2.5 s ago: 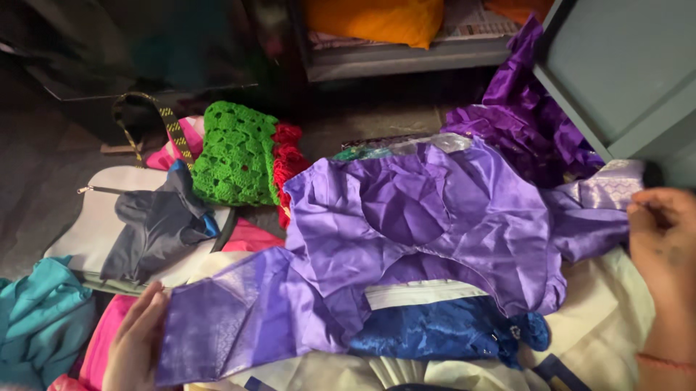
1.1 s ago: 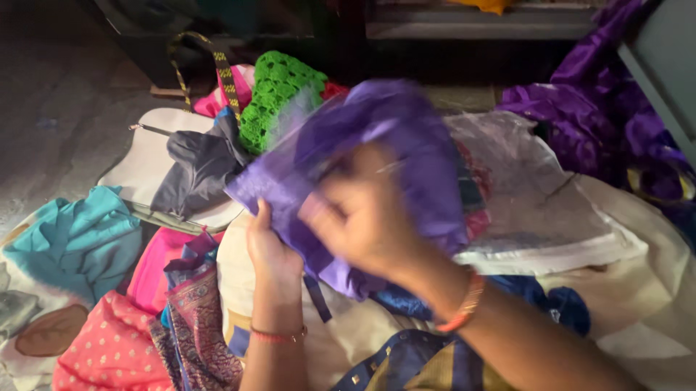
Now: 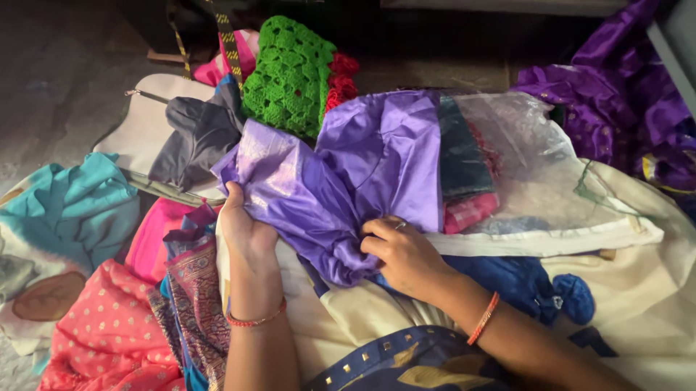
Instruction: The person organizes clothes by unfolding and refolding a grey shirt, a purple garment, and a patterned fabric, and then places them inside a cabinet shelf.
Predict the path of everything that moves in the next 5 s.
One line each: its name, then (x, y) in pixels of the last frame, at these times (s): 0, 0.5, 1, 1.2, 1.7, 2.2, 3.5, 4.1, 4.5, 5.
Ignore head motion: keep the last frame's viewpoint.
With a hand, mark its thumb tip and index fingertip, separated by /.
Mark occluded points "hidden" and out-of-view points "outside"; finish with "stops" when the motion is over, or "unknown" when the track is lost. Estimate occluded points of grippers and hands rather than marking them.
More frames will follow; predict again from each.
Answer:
lavender satin blouse: (343, 185) (339, 171) outside (445, 123) (443, 157) (478, 169) (472, 167) (493, 157) (480, 150) (481, 145)
grey garment with blue trim: (198, 139) (198, 139) (198, 139) (198, 139) (198, 139) (198, 139) (198, 139) (198, 139) (198, 139) (222, 110)
left hand: (231, 178)/(250, 161) (226, 174)/(247, 152) outside (336, 112)/(365, 92) (348, 156)/(369, 143) (484, 162)/(473, 143) (439, 125)/(446, 139) (452, 149)/(432, 148) (311, 132)/(299, 86) (216, 123)/(206, 98)
right hand: (379, 256)/(365, 248) (381, 245)/(367, 218) outside (569, 163)/(533, 150) (479, 182)/(475, 154) (434, 238)/(428, 232) (491, 134)/(489, 124) (453, 206)/(457, 134) (452, 178)/(462, 132) (485, 149)/(482, 142)

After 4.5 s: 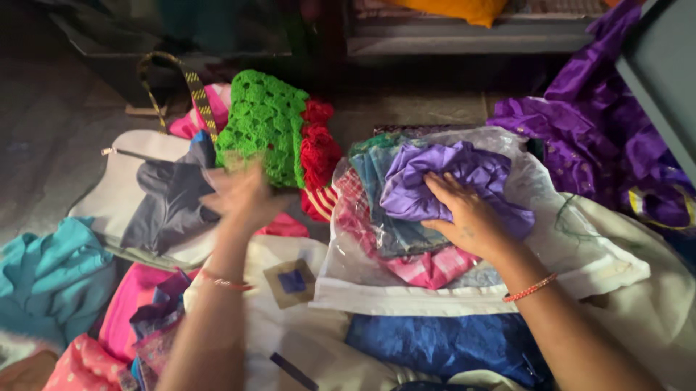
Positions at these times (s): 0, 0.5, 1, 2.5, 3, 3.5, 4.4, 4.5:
lavender satin blouse: (451, 185) (452, 177) (574, 119) (450, 238) stops
grey garment with blue trim: (174, 201) (182, 187) (418, 215) hidden hidden hidden hidden hidden
left hand: (278, 194)/(258, 152) (177, 200)/(165, 177) (459, 264)/(443, 217) (432, 119)/(432, 116) (430, 118)/(432, 119) (439, 123)/(439, 119) (436, 139)/(428, 153) (435, 138)/(428, 149)
right hand: (424, 224)/(426, 178) (452, 191)/(449, 182) (583, 143)/(591, 117) outside unknown

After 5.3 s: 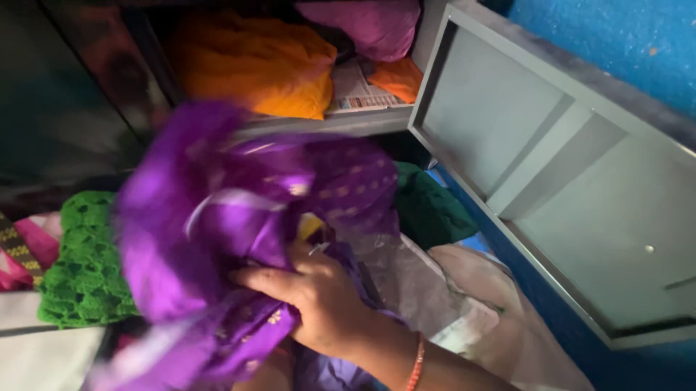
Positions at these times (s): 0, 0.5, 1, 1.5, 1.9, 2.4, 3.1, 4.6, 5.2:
lavender satin blouse: (343, 353) (270, 351) (101, 388) outside outside (331, 276) stops
grey garment with blue trim: hidden (297, 304) (178, 366) (203, 357) (209, 345) (296, 372) stops
dark purple garment with gold motifs: (239, 228) (408, 193) (383, 199) stops
clear plastic bag of folded clothes: (408, 293) (324, 289) (251, 338) (279, 329) (290, 319) (338, 259) stops
maroon and pink patterned fabric: (297, 219) (297, 219) (297, 219) (321, 239) (311, 221) (270, 112) (266, 272) (238, 64) (245, 80)
left hand: (296, 229)/(298, 239) (169, 291)/(185, 291) (103, 314)/(120, 306) (100, 310)/(118, 307) (91, 298)/(112, 299) (240, 180)/(257, 186) (237, 260)/(239, 233) (219, 77)/(208, 77) (246, 74)/(172, 48)
right hand: (255, 308)/(235, 271) (446, 238)/(449, 207) (346, 248)/(342, 224) (352, 229)/(376, 216) (341, 216)/(345, 191) (342, 159)/(361, 130) (371, 303)/(361, 270) (284, 31)/(284, 24) (225, 46)/(234, 33)

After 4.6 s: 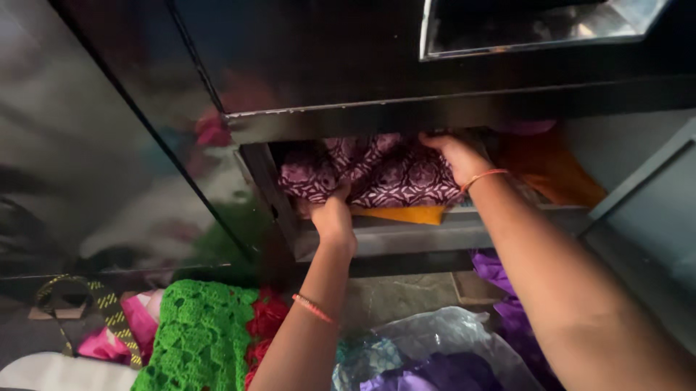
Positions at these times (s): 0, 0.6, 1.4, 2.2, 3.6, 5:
maroon and pink patterned fabric: (370, 174) (372, 182) (379, 190) (365, 206) stops
green and red crochet cloth: (212, 337) (212, 337) (212, 337) (212, 337) outside outside
left hand: (346, 182)/(331, 177) (386, 198)/(313, 182) (342, 162)/(328, 141) outside/(165, 388) outside outside
right hand: (421, 129)/(420, 117) (352, 145)/(361, 127) (366, 172)/(356, 149) outside/(426, 382) outside outside

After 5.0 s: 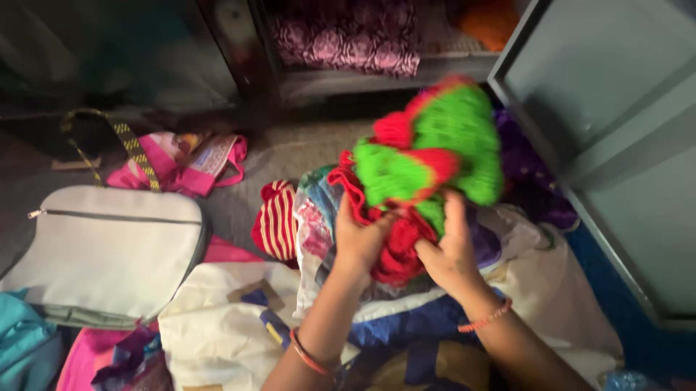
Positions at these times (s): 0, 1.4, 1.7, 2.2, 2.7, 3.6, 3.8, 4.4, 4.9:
green and red crochet cloth: (419, 174) (352, 179) (368, 165) (426, 199) (479, 44) (470, 14) (470, 13) (466, 14) outside
left hand: (400, 215)/(371, 183) (288, 184)/(321, 163) (372, 169)/(387, 159) (416, 96)/(410, 71) (356, 78)/outside (355, 72)/outside (356, 73)/outside (355, 74)/outside (362, 74)/outside
right hand: (416, 234)/(449, 183) (387, 243)/(341, 201) (357, 240)/(401, 140) (462, 164)/(437, 150) (471, 80)/(497, 67) outside (445, 2)/outside (445, 10)/outside outside

